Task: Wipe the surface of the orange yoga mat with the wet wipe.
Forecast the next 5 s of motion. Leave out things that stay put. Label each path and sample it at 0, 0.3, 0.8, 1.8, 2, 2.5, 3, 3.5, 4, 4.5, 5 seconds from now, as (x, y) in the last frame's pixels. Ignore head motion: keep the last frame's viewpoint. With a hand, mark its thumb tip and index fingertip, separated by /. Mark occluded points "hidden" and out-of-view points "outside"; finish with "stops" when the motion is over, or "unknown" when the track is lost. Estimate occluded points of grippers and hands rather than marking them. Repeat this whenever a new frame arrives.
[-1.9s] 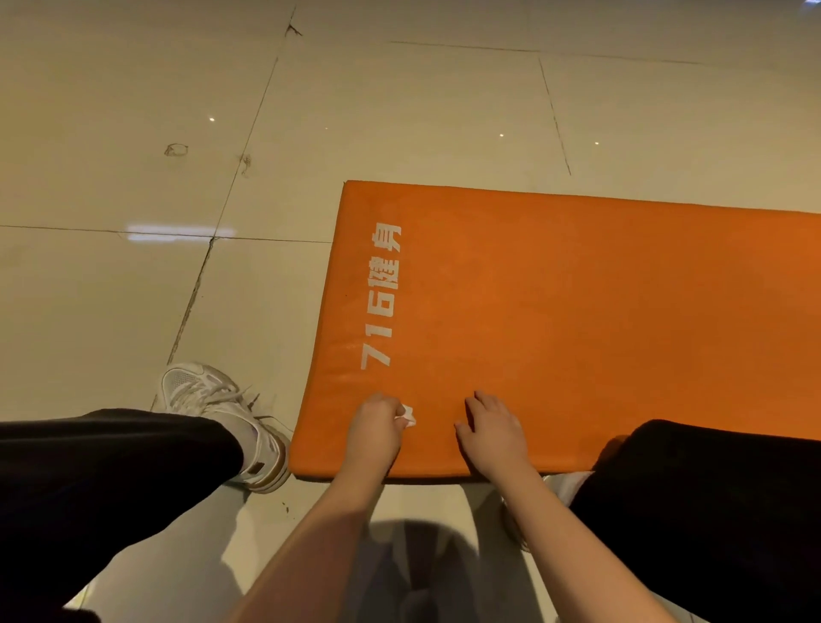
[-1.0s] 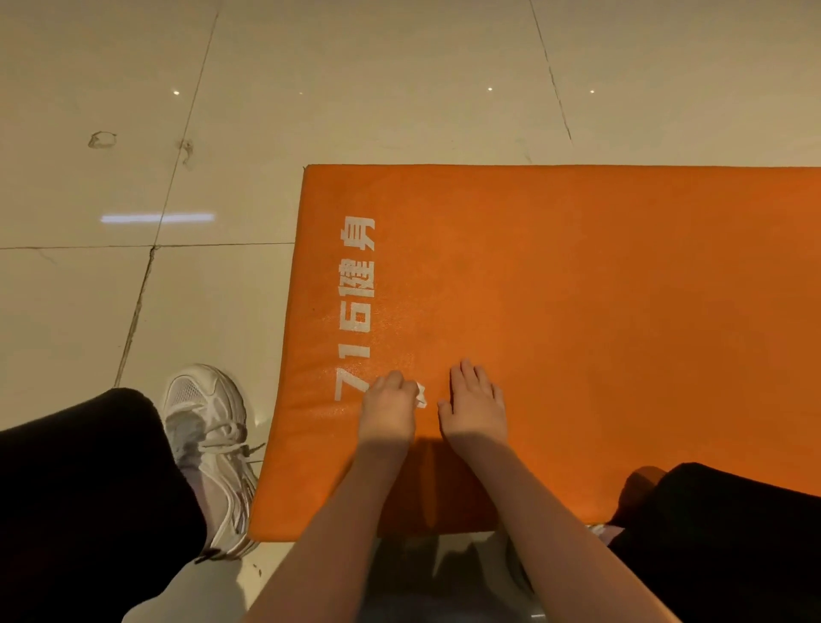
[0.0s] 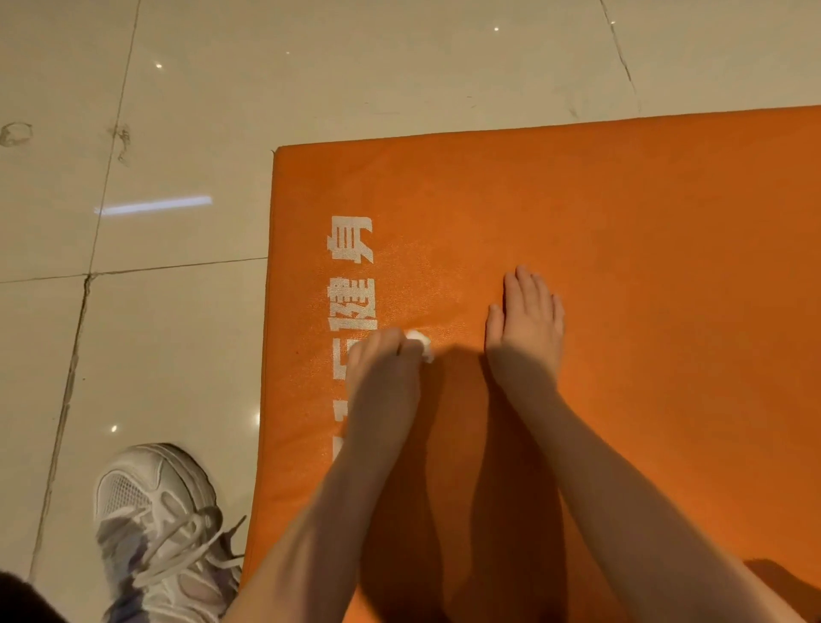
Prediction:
crumpled white wet wipe: (418, 344) (424, 323) (417, 290) (417, 174) (429, 156) (478, 144) (467, 143) (495, 137) (471, 175) (494, 203) (510, 179)
left hand: (410, 362)/(414, 358) (419, 327)/(415, 330) (411, 298)/(412, 296) (411, 173)/(405, 170) (423, 151)/(416, 151) (476, 141)/(471, 140) (430, 188)/(413, 164) stops
right hand: (499, 302)/(512, 272) (500, 303)/(513, 275) (510, 256)/(528, 231) (508, 246)/(524, 228) (507, 245)/(523, 224) (506, 245)/(524, 223) (508, 219)/(518, 201) (509, 129)/(512, 140) (478, 168)/(489, 177) (505, 193)/(504, 196) (520, 189)/(531, 197)

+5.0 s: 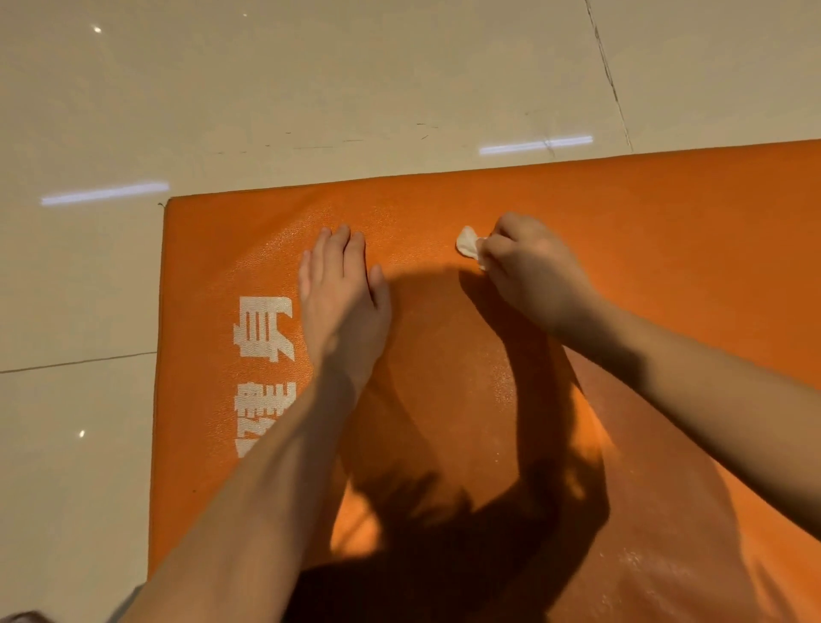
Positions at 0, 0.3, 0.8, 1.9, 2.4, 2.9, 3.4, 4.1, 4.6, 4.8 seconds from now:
crumpled white wet wipe: (471, 244) (452, 285) (485, 284) (462, 365) (439, 452) (442, 527) (460, 525) outside outside outside
left hand: (368, 263)/(348, 230) (367, 263)/(348, 228) (381, 297)/(357, 256) (386, 416)/(369, 366) (385, 416)/(368, 366) (391, 482)/(374, 428) (392, 491)/(372, 434) outside/(369, 558) outside/(357, 594) outside/(353, 621)
right hand: (483, 258)/(498, 265) (470, 298)/(478, 302) (498, 298)/(507, 303) (485, 387)/(496, 389) (463, 471)/(448, 452) (483, 562)/(466, 544) (483, 536)/(476, 519) outside outside/(469, 620) outside

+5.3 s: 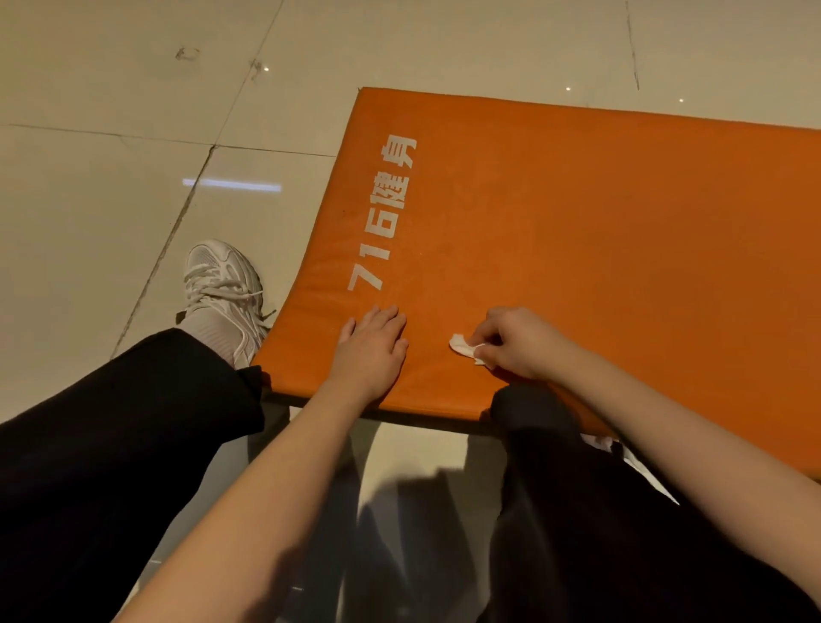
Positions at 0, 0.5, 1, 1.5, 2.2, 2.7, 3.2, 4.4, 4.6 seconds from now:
crumpled white wet wipe: (464, 347) (466, 355) (489, 394) (527, 362) (561, 356) (551, 368) (567, 360) (540, 340) (534, 332)
left hand: (405, 330)/(403, 303) (403, 340)/(400, 314) (445, 348)/(438, 317) (445, 348)/(437, 318) (466, 350)/(443, 324) (471, 349)/(443, 325) (487, 362)/(451, 344) (491, 344)/(467, 319) (507, 324)/(478, 298)
right hand: (474, 343)/(468, 340) (471, 350)/(466, 340) (499, 391)/(489, 384) (537, 358)/(533, 354) (576, 352)/(568, 345) (572, 365)/(557, 356) (582, 358)/(572, 348) (557, 337)/(546, 328) (548, 334)/(540, 330)

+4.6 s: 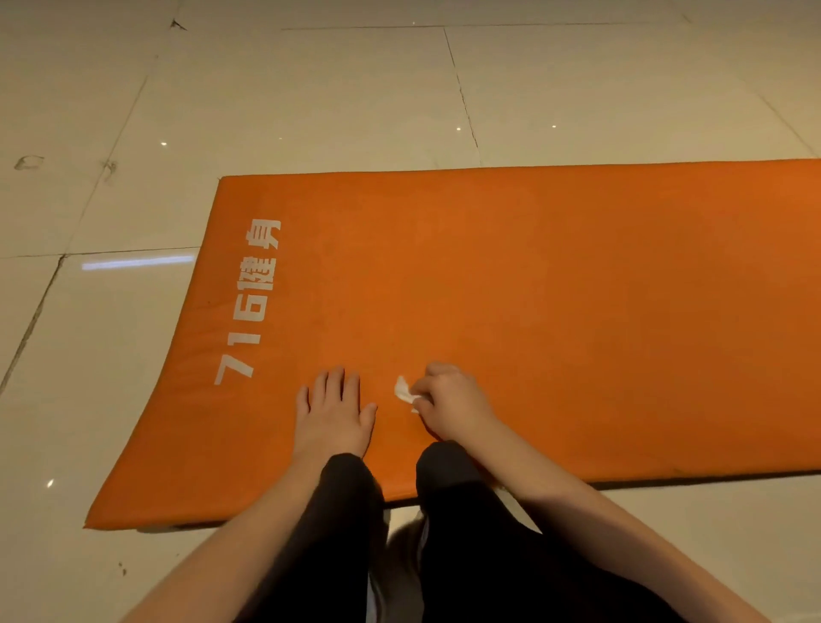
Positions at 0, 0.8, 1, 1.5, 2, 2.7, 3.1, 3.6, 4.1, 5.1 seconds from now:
crumpled white wet wipe: (405, 392) (415, 393) (435, 359) (398, 360) (406, 351) (396, 311) (393, 295) (388, 286) (408, 240) (412, 202)
left hand: (374, 392)/(353, 367) (365, 377)/(351, 350) (362, 375)/(347, 343) (362, 376)/(347, 343) (372, 351)/(356, 320) (374, 356)/(357, 340) (369, 334)/(355, 319) (371, 311)/(359, 302) (368, 310)/(359, 296) (396, 269)/(386, 223)
right hand: (416, 392)/(412, 387) (428, 389)/(421, 380) (445, 359)/(447, 365) (410, 360)/(407, 357) (417, 344)/(408, 337) (410, 324)/(410, 326) (412, 304)/(406, 299) (406, 292)/(402, 288) (422, 248)/(418, 245) (429, 212)/(425, 213)

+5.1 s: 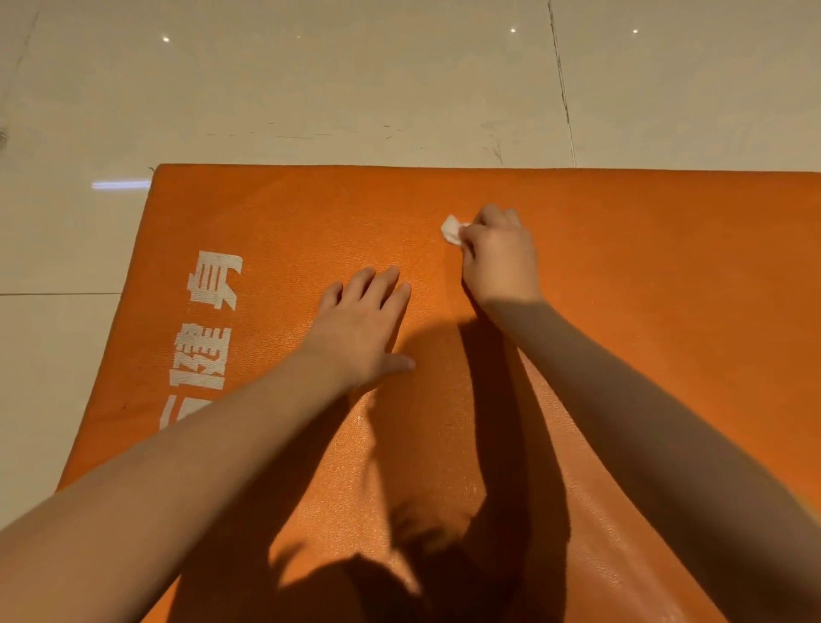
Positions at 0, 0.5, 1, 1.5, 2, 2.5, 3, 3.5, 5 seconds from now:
crumpled white wet wipe: (453, 230) (454, 194) (545, 182) (497, 233) (532, 260) (544, 289) (502, 380) (551, 433) outside
left hand: (418, 359)/(407, 273) (416, 365)/(407, 288) (416, 365)/(406, 285) (433, 366)/(421, 291) (451, 397)/(434, 319) (454, 419)/(438, 336) (461, 464)/(444, 374) (482, 524)/(465, 433) outside/(506, 543)
right hand: (478, 250)/(471, 248) (482, 204)/(475, 202) (574, 187)/(565, 194) (518, 243)/(511, 245) (555, 267)/(546, 259) (566, 301)/(554, 297) (521, 391)/(516, 386) (571, 453)/(565, 447) outside

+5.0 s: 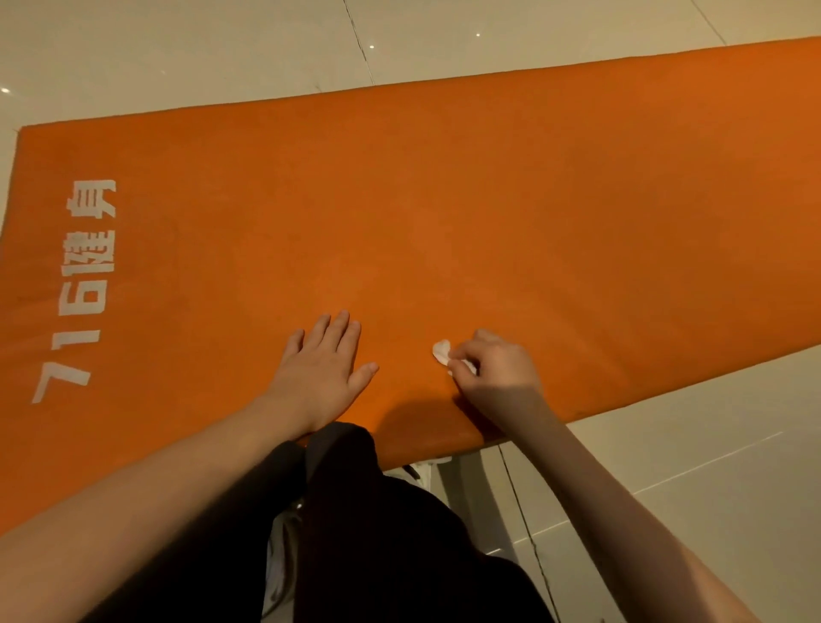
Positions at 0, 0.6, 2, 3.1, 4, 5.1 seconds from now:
crumpled white wet wipe: (445, 355) (461, 398) (446, 318) (446, 254) (404, 213) (402, 132)
left hand: (374, 359)/(355, 314) (387, 358)/(376, 317) (392, 336)/(374, 297) (389, 279)/(365, 251) (374, 208)/(353, 185) (376, 175)/(356, 152)
right hand: (453, 357)/(449, 357) (474, 410)/(470, 412) (460, 319)/(449, 311) (456, 264)/(452, 262) (418, 222)/(422, 227) (415, 143)/(416, 154)

